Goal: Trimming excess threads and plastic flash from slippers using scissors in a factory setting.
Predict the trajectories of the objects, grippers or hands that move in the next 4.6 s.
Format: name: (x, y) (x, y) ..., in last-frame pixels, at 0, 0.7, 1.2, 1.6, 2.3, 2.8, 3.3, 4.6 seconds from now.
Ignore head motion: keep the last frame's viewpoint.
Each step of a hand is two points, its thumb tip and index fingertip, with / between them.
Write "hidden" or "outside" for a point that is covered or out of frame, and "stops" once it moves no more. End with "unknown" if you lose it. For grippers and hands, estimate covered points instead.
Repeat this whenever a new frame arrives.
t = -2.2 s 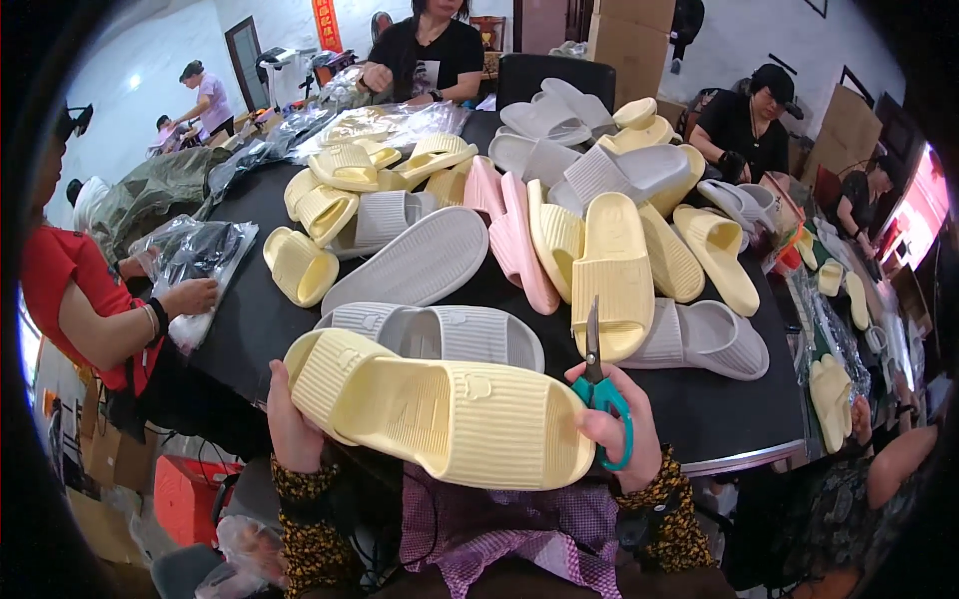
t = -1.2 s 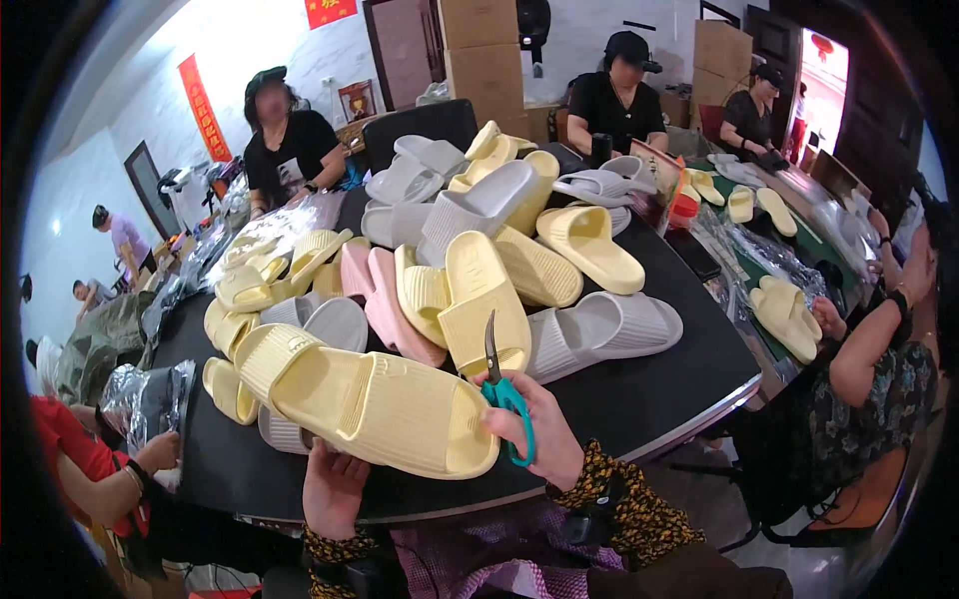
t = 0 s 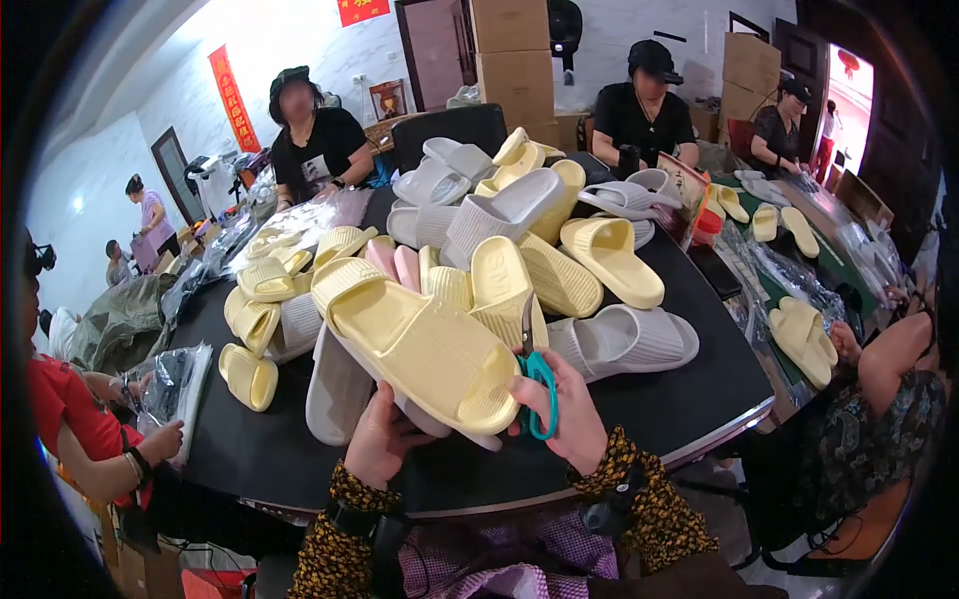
teal-handled scissors: (535, 371) (489, 405) (553, 374) (508, 386) (518, 345) (561, 334) (538, 353) (545, 347)
nested pair of yellow slippers: (417, 347) (393, 368) (379, 383) (395, 384) (332, 375) (455, 148) (478, 125) (461, 148)
nested pair of gray slippers: (427, 419) (427, 419) (427, 419) (458, 379) (432, 326) (469, 200) (486, 176) (480, 172)
left hand: (382, 381)/(409, 381) (369, 350)/(396, 342) (353, 375)/(386, 364) (367, 375)/(395, 360) (372, 253)/(396, 237) (417, 138)/(443, 135) (431, 147)/(431, 159) (399, 203)/(397, 209)
right hand: (514, 378)/(511, 355) (462, 422)/(463, 391) (535, 388)/(532, 362) (495, 400)/(491, 373) (498, 358)/(477, 329) (547, 341)/(536, 320) (520, 368)/(509, 348) (535, 352)/(531, 342)

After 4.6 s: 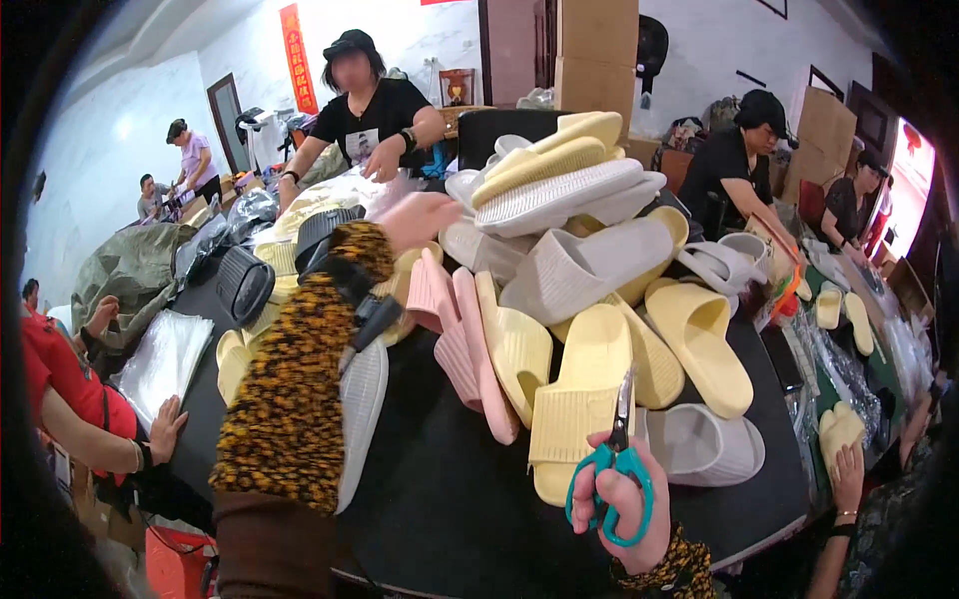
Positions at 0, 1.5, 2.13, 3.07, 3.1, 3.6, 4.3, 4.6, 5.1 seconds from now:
teal-handled scissors: (617, 458) (635, 452) (617, 448) (592, 463) (591, 465) (606, 462) (740, 423) (734, 405) (786, 466)
gray ribbed slipper: (361, 412) (361, 412) (361, 412) (422, 510) (429, 506) (501, 487) (506, 465) (615, 480) (701, 399)
gray ribbed slipper: (308, 348) (308, 348) (372, 382) (428, 421) (434, 418) (498, 395) (471, 393) (531, 447) (619, 447)
nested pair of pink slippers: (460, 338) (534, 350) (536, 338) stops
left hand: (463, 213)/(458, 218) (518, 318)/(531, 290) (362, 387)/(355, 325) (404, 480)/(421, 433) (413, 478)/(429, 432) (496, 453)/(510, 424) (484, 433)/(493, 425) (583, 441)/(576, 424) (676, 411)/(648, 403)
right hand: (608, 468)/(599, 440) (630, 462)/(618, 428) (608, 457)/(599, 427) (580, 482)/(574, 444) (576, 486)/(571, 446) (587, 489)/(584, 435) (730, 425)/(744, 394) (721, 414)/(736, 384) (764, 468)/(798, 427)

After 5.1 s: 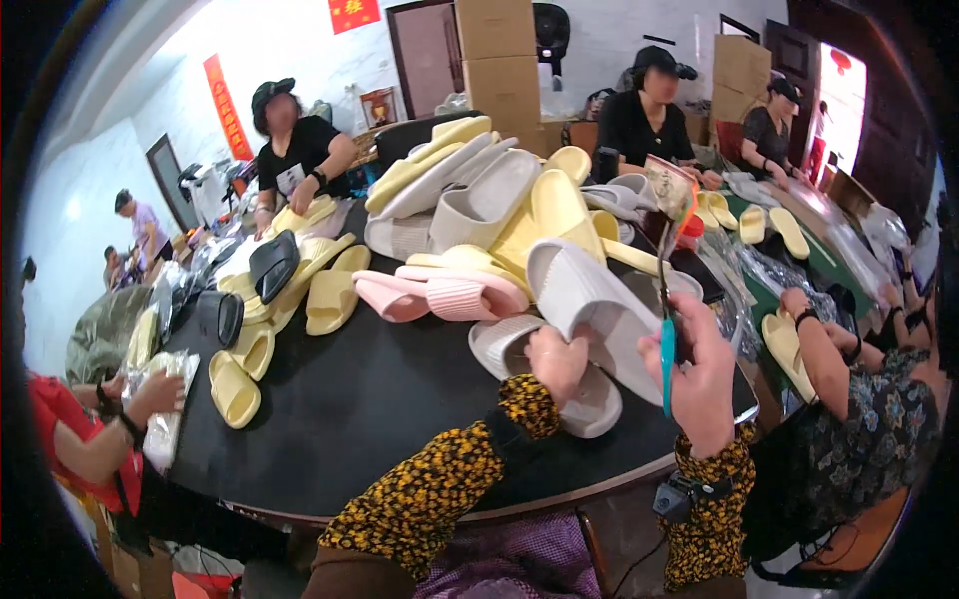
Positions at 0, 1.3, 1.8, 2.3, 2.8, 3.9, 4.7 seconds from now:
teal-handled scissors: (667, 337) (367, 395) (382, 429) (386, 409) (403, 376) (374, 510) (374, 499)
yellow ribbed slipper: (336, 291) (336, 291) (336, 291) (322, 313) (329, 423) stops
left hand: (582, 332)/(559, 333) (307, 344)/(306, 335) (318, 324)/(311, 309) (306, 344)/(302, 335) (402, 508)/(402, 477) (308, 482)/(305, 480) (310, 482)/(311, 482)
right hand: (642, 342)/(666, 300) (358, 418)/(360, 393) (370, 442)/(372, 412) (371, 422)/(379, 393) (390, 389)/(390, 364) (371, 532)/(361, 521) (369, 515)/(363, 513)

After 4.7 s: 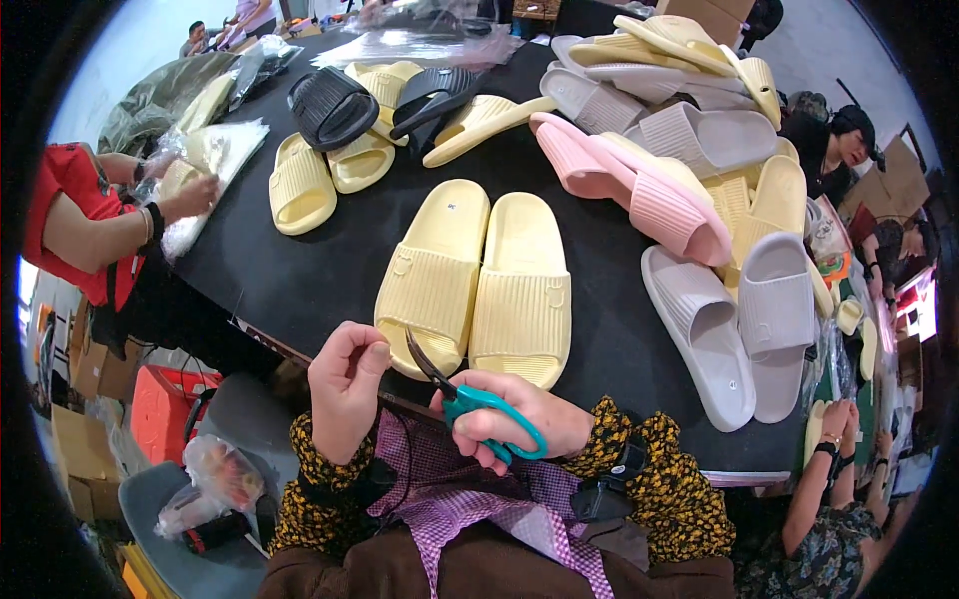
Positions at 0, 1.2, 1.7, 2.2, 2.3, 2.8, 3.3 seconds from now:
teal-handled scissors: (468, 401) (505, 350) (523, 340) (568, 298) (567, 301) (567, 295) (610, 299)
yellow ribbed slipper: (433, 276) (433, 276) (433, 276) (433, 276) (433, 276) (428, 321) (445, 421)
yellow ribbed slipper: (521, 294) (521, 294) (521, 294) (512, 300) (513, 299) (510, 310) (482, 325)
left hand: (383, 345)/(382, 345) (253, 386)/(256, 388) (258, 346)/(258, 334) (486, 305)/(485, 256) (487, 304)/(488, 259) (491, 309)/(491, 284) (485, 373)/(485, 351)
right hand: (460, 425)/(439, 410) (498, 368)/(477, 347) (509, 363)/(491, 335) (557, 314)/(539, 288) (555, 317)/(539, 290) (553, 310)/(540, 285) (611, 307)/(591, 272)

